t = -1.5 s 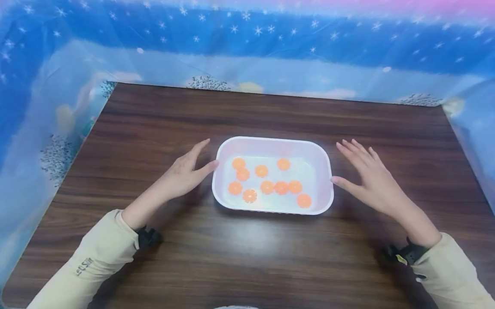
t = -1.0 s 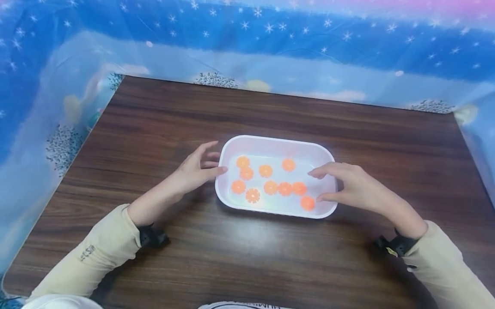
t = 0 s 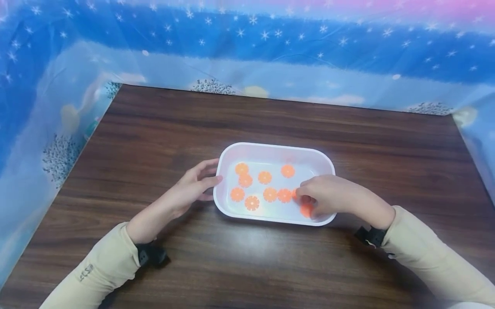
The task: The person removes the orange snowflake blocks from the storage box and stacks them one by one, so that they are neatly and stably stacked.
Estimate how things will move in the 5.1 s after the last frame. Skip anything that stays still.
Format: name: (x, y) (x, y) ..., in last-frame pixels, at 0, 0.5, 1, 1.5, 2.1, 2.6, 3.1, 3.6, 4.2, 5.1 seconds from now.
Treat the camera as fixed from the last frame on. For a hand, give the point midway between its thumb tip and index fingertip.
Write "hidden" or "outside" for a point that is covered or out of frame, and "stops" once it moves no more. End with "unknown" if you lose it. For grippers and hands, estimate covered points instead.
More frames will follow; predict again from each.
orange snowflake block: (307, 209) (303, 210) (303, 210) (303, 209) (304, 202) (334, 191) (357, 188) (352, 196) (348, 196) (348, 198)
right hand: (297, 208) (293, 210) (293, 210) (293, 210) (298, 203) (325, 191) (347, 187) (341, 195) (337, 195) (335, 188)

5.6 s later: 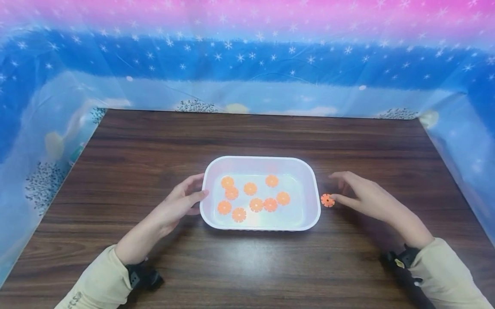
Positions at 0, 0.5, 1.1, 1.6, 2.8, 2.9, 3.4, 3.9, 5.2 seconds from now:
orange snowflake block: (283, 198) (283, 198) (283, 198) (283, 198) (281, 200) (280, 200) (277, 197) (284, 195) (330, 197)
right hand: (322, 185) (313, 181) (283, 188) (275, 197) (273, 201) (272, 200) (269, 198) (276, 196) (320, 195)

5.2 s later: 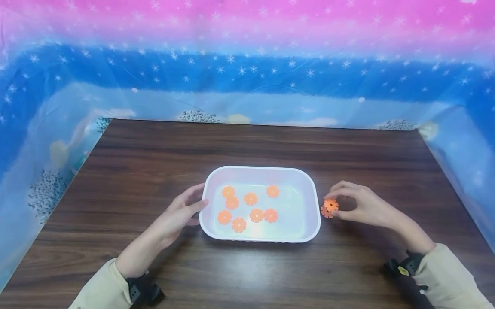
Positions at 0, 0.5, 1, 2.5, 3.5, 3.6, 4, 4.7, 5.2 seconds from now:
right hand: (321, 204) (318, 210) (316, 210) (312, 189) (270, 186) (268, 187) (263, 191) (261, 197) (260, 197)

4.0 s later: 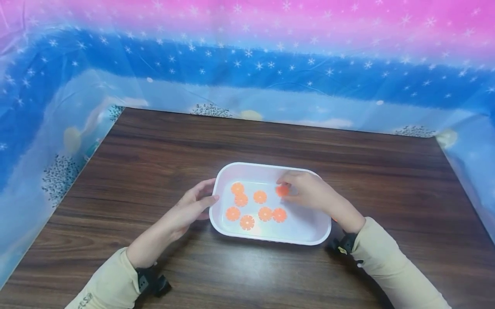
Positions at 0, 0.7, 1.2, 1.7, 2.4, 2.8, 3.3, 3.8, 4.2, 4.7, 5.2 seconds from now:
orange snowflake block: (282, 191) (279, 195) (278, 197) (277, 197) (284, 188) (313, 190) (342, 196) (342, 211) stops
right hand: (274, 190) (271, 196) (271, 196) (269, 197) (278, 191) (308, 193) (333, 197) (332, 210) stops

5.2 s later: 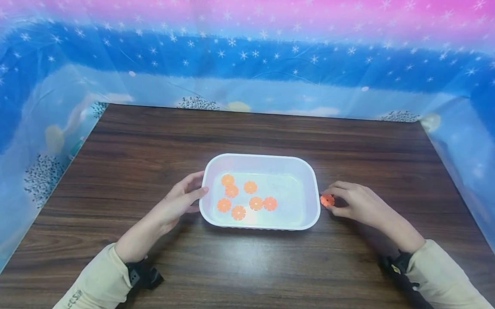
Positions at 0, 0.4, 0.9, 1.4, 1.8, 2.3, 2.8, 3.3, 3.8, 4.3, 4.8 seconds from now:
orange snowflake block: (270, 203) (270, 203) (270, 203) (270, 203) (270, 203) (269, 203) (269, 204) (269, 203) (268, 198) (277, 191) (302, 188)
right hand: (318, 201) (317, 194) (306, 174) (278, 180) (267, 197) (260, 203) (262, 204) (261, 205) (259, 201) (271, 193) (295, 190)

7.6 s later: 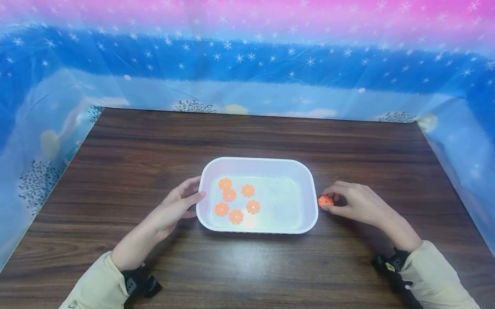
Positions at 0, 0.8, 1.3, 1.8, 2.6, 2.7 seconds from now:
right hand: (316, 202) (316, 200) (317, 189) (303, 180) (263, 199) (260, 202)

